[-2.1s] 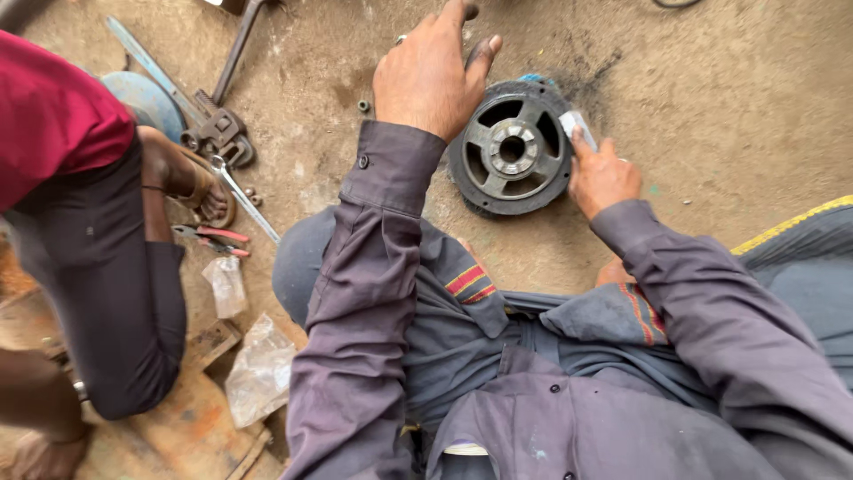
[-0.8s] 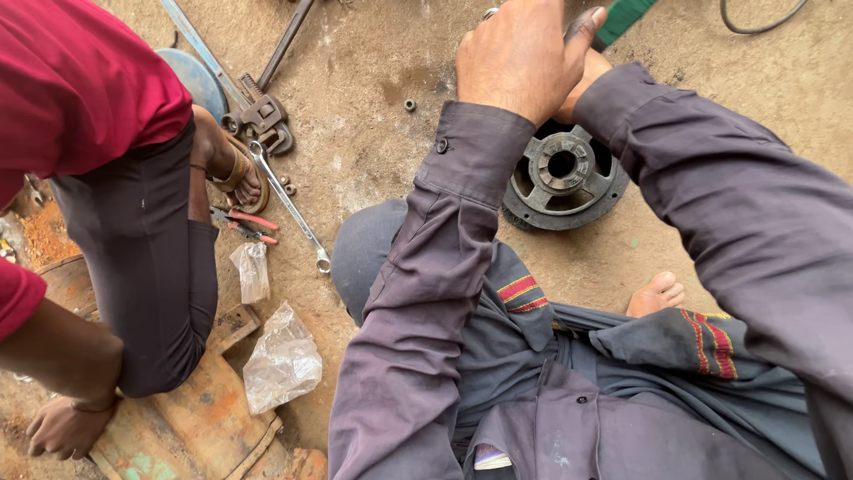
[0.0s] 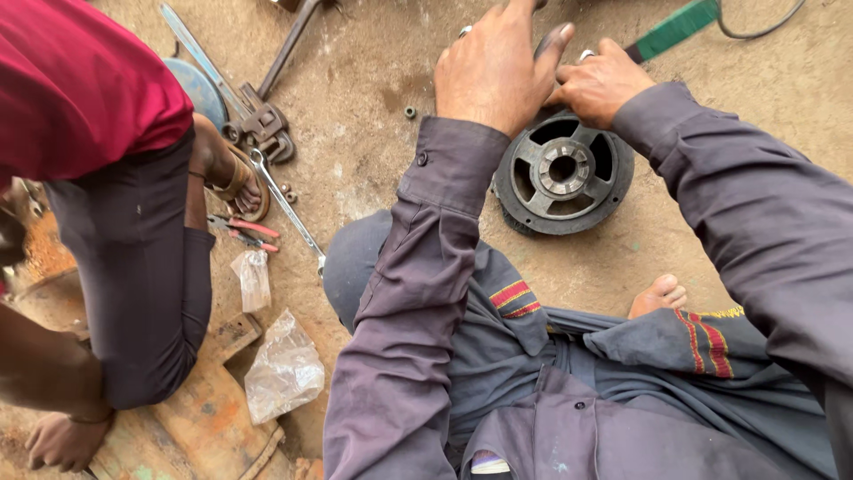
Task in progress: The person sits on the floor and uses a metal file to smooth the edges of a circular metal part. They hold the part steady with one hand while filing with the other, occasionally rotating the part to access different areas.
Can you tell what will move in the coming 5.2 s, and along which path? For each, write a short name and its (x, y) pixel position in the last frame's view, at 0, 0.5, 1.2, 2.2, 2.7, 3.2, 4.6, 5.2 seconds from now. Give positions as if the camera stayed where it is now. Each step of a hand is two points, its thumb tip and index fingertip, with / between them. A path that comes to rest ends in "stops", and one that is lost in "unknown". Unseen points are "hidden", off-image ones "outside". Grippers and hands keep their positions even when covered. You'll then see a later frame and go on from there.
metal file with green handle: (616, 64) (639, 53) (677, 91) (642, 88) (625, 83) (644, 74) (703, 112) (696, 156)
left hand: (565, 32)/(525, 15) (561, 30)/(520, 19) (543, 38)/(514, 7) (560, 34)/(531, 4) (562, 36)/(532, 4) stops
right hand: (574, 95)/(548, 102) (592, 86)/(558, 97) (617, 118)/(590, 97) (594, 102)/(561, 97) (578, 100)/(546, 102) (595, 91)/(560, 94) (638, 121)/(617, 97) (643, 146)/(627, 116)

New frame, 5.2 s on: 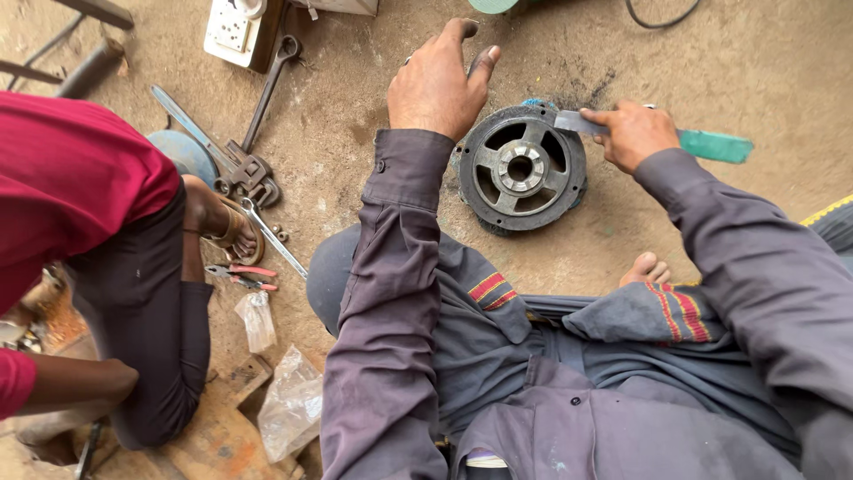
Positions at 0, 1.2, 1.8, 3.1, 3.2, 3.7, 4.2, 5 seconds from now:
metal file with green handle: (653, 136) (660, 120) (678, 154) (618, 204) (625, 219) (624, 220) (619, 198) (619, 187)
left hand: (495, 48)/(467, 26) (503, 44)/(471, 25) (507, 37)/(473, 27) (514, 69)/(484, 46) (517, 60)/(480, 35) (314, 7)/outside (315, 11)/outside outside
right hand: (602, 135)/(582, 111) (603, 125)/(580, 110) (621, 149)/(607, 129) (589, 184)/(587, 161) (589, 186)/(586, 162) (587, 185)/(585, 163) (587, 177)/(584, 158) (587, 168)/(580, 148)

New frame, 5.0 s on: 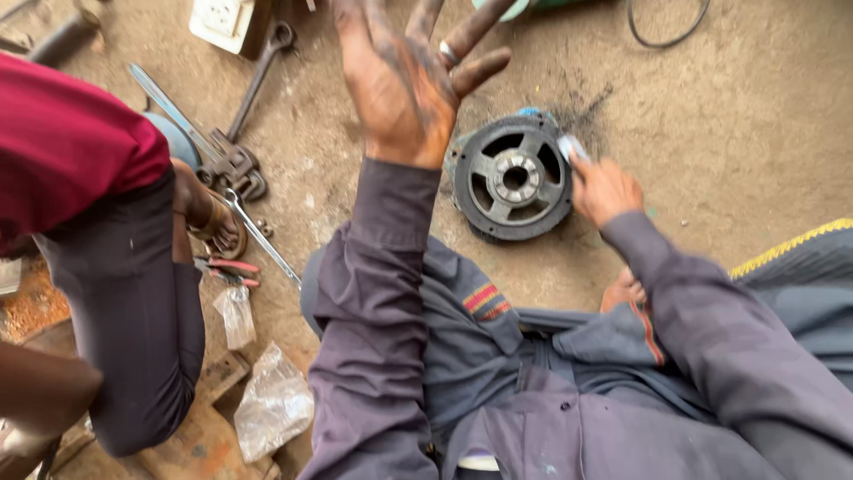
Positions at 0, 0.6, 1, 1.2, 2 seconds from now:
metal file with green handle: (608, 200) (625, 215) (629, 211) (609, 175) (621, 212)
left hand: outside (350, 0)/outside (340, 2)/outside outside outside
right hand: (577, 179)/(572, 158) (580, 183)/(573, 161) (581, 178)/(568, 158) (563, 160)/(553, 139) (601, 225)/(625, 197)

